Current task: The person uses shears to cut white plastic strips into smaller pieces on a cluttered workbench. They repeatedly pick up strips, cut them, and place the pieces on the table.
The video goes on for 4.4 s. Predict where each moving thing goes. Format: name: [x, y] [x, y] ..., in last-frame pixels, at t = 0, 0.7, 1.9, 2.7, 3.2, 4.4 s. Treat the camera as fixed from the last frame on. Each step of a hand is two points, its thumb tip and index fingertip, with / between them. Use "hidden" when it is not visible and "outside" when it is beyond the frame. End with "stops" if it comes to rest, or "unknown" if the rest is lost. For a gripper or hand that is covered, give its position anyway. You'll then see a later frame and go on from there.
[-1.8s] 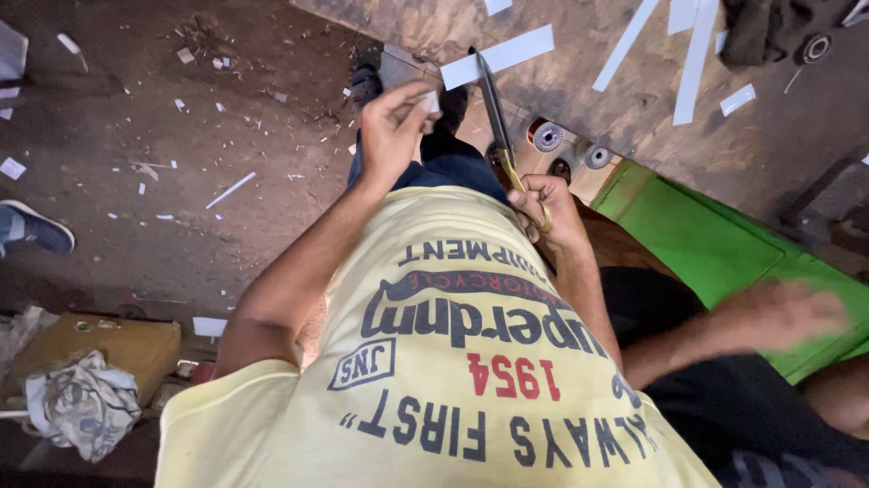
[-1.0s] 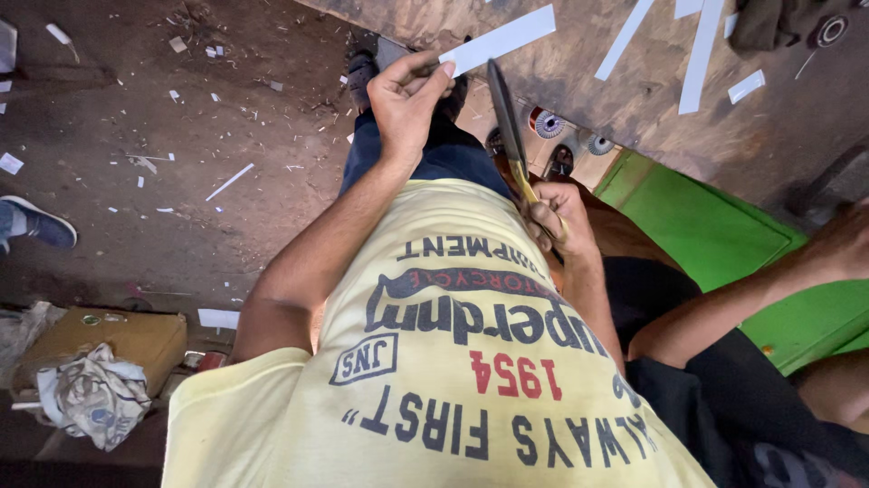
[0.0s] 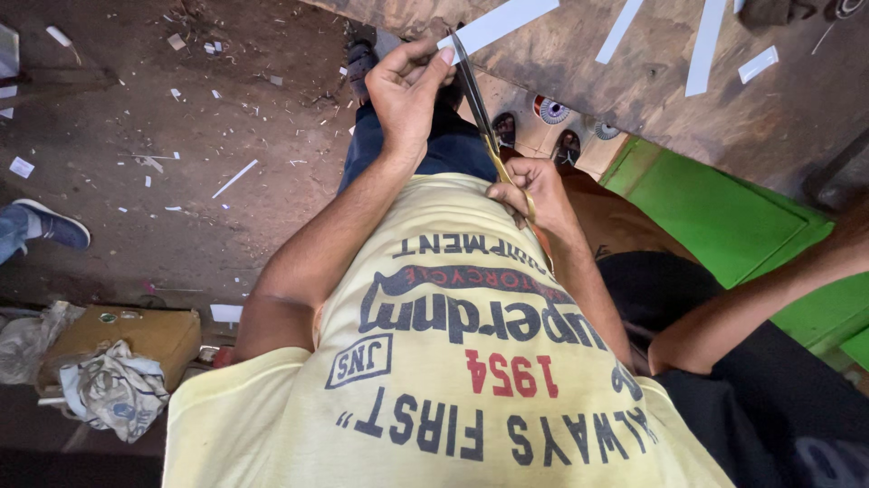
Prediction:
wide white plastic strip: [498, 24] [478, 29] [487, 25] [471, 24] [474, 46] [476, 35]
left hand: [446, 53]/[440, 42] [421, 83]/[431, 67] [439, 48]/[432, 35] [446, 36]/[438, 18] [422, 97]/[437, 84] [440, 55]/[434, 44]
right hand: [488, 188]/[503, 196] [505, 179]/[515, 193] [515, 192]/[513, 202] [493, 180]/[503, 192] [505, 185]/[517, 201] [522, 189]/[520, 203]

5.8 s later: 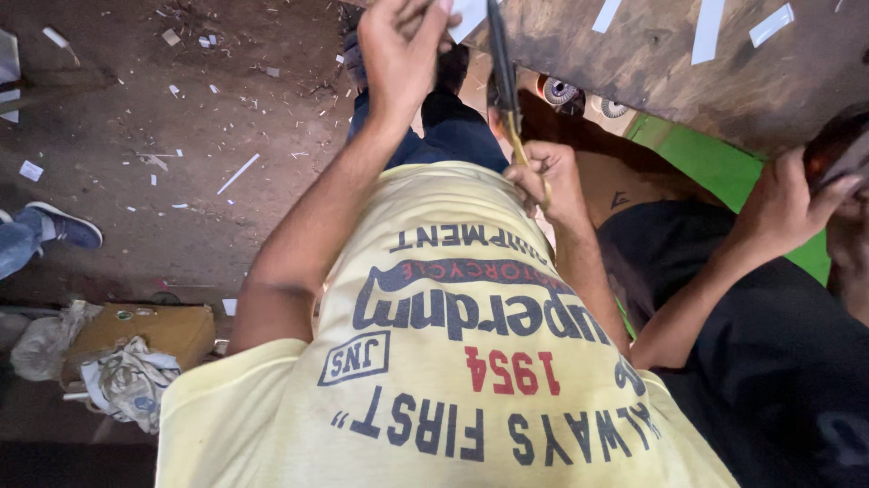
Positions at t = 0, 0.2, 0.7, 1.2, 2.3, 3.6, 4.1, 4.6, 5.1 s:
large brass-handled shears: [508, 114] [516, 112] [501, 123] [502, 124] [494, 123] [504, 120] [509, 121] [508, 136] [495, 126]
left hand: [443, 4]/outside [450, 40]/[456, 29] [429, 40]/[425, 15] [434, 40]/[427, 23] [452, 30]/[449, 22] [439, 44]/[437, 22] [444, 39]/[439, 26] [447, 35]/[443, 17] [447, 34]/[446, 22]
right hand: [504, 169]/[513, 180] [512, 164]/[522, 178] [505, 169]/[515, 183] [506, 169]/[513, 183] [499, 169]/[507, 183] [508, 168]/[518, 182] [518, 168]/[522, 183] [532, 183]/[524, 194] [494, 175]/[503, 183]

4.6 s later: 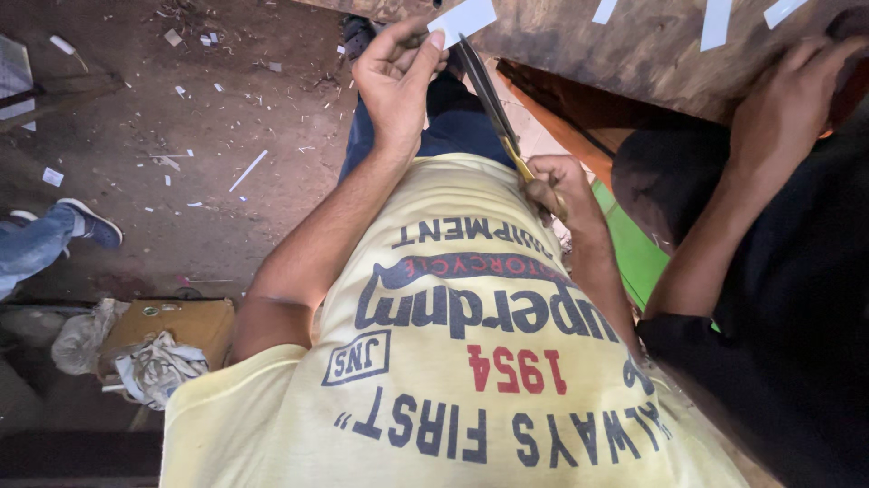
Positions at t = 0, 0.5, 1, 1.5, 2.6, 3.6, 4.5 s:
large brass-handled shears: [505, 136] [491, 126] [521, 108] [502, 122] [503, 130] [525, 107] [501, 126]
left hand: [435, 38]/[430, 20] [435, 37]/[433, 24] [437, 1]/outside [416, 64]/[423, 43] [441, 36]/[437, 19] [445, 1]/outside [435, 83]/[443, 70]
right hand: [531, 183]/[525, 193] [493, 175]/[503, 183] [515, 164]/[527, 176] [510, 171]/[521, 183] [530, 180]/[526, 190] [516, 159]/[527, 174] [514, 171]/[522, 189]

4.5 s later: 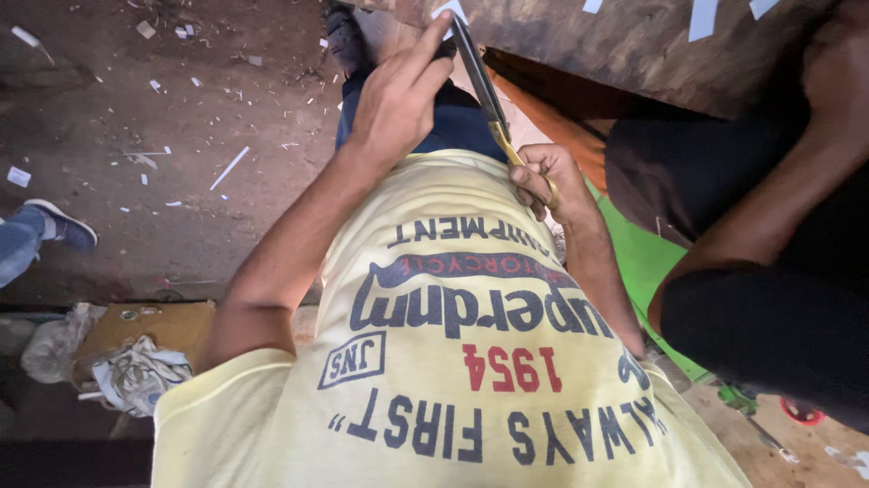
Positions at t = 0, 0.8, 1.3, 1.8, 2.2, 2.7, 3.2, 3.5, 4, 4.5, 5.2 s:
large brass-handled shears: [497, 125] [498, 130] [513, 128] [505, 136] [494, 123] [498, 115] [611, 64] [595, 65] outside outside outside
wide white plastic strip: [451, 11] [443, 27] [447, 24] [453, 18] [460, 17] [471, 13] hidden hidden hidden hidden hidden
left hand: [431, 81]/[440, 68] [428, 52]/[429, 32] [441, 34]/[430, 12] [443, 29]/[436, 6] [450, 28]/[447, 10] [464, 15]/outside [554, 31]/outside [561, 24]/outside [565, 11]/outside [458, 11]/outside outside
right hand: [510, 169]/[519, 188] [507, 171]/[519, 189] [517, 175]/[523, 188] [528, 192]/[520, 193] [509, 174]/[510, 181] [504, 171]/[518, 180] [591, 113]/[585, 135] [582, 117]/[582, 143] [598, 49]/[627, 56] [667, 21]/outside unknown

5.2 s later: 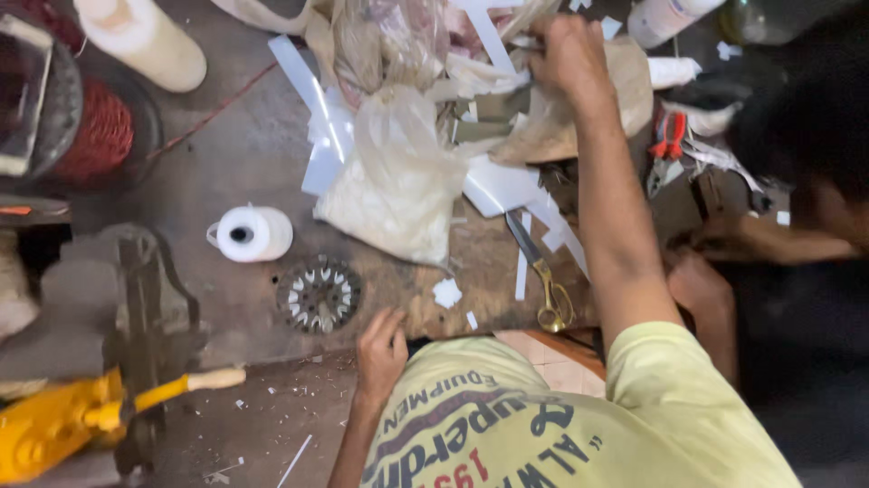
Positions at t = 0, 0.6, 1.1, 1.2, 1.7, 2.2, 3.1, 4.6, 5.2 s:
large brass-handled shears: [540, 267] [540, 267] [540, 267] [540, 267] [540, 267] [540, 267] [540, 267] [464, 313] [518, 326]
long white plastic strip with stained end: hidden [544, 14] [505, 167] [496, 233] [449, 326] [453, 336] [484, 328] [442, 345] [429, 332]
left hand: [395, 327]/[399, 310] [388, 310]/[393, 301] [399, 313]/[398, 304] [404, 327]/[406, 318] [391, 372]/[390, 360] [405, 372]/[399, 363] [429, 363]/[425, 356] [448, 386]/[445, 371] [440, 385]/[436, 374]
right hand: [535, 50]/[528, 29] [583, 20]/[580, 1] [510, 232]/[504, 218] [485, 269]/[481, 262] [421, 352]/[418, 346] [441, 361]/[435, 347] [489, 344]/[489, 324] [455, 372]/[458, 355] [497, 386]/[505, 374]

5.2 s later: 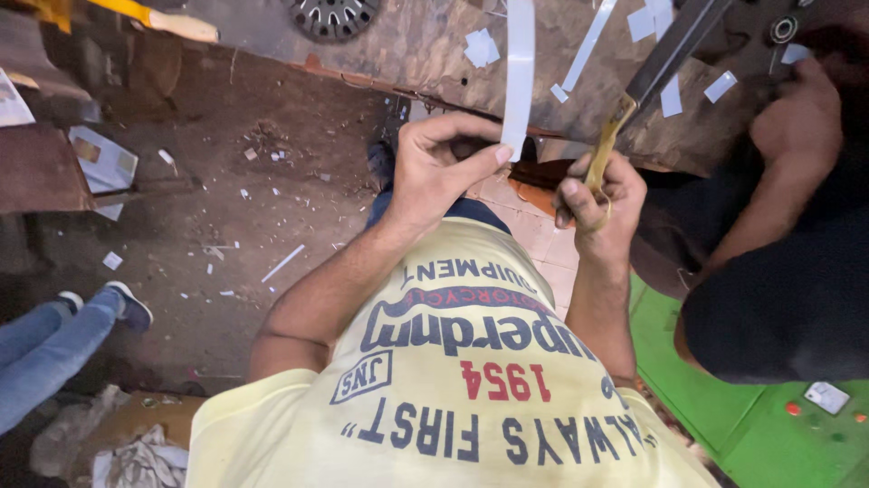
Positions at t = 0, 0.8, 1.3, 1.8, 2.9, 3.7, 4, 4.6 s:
large brass-handled shears: [619, 115] [530, 201] [528, 192] [527, 194] [524, 191] [530, 182] [528, 181] [520, 171]
long white plastic strip with stained end: [520, 70] [535, 76] [538, 79] [541, 81] [526, 75] [542, 91] [536, 91] [529, 74]
left hand: [504, 152]/[504, 136] [516, 122]/[514, 111] [520, 118]/[517, 108] [522, 120]/[520, 109] [516, 92]/[514, 75] [524, 132]/[525, 122] [520, 131]/[520, 121] [452, 125]/[458, 124]
right hand: [567, 179]/[576, 170] [553, 274]/[513, 245] [548, 264]/[511, 235] [527, 259]/[512, 236] [506, 238]/[513, 239] [514, 235]/[512, 224] [502, 226]/[511, 228] [509, 226]/[512, 233]

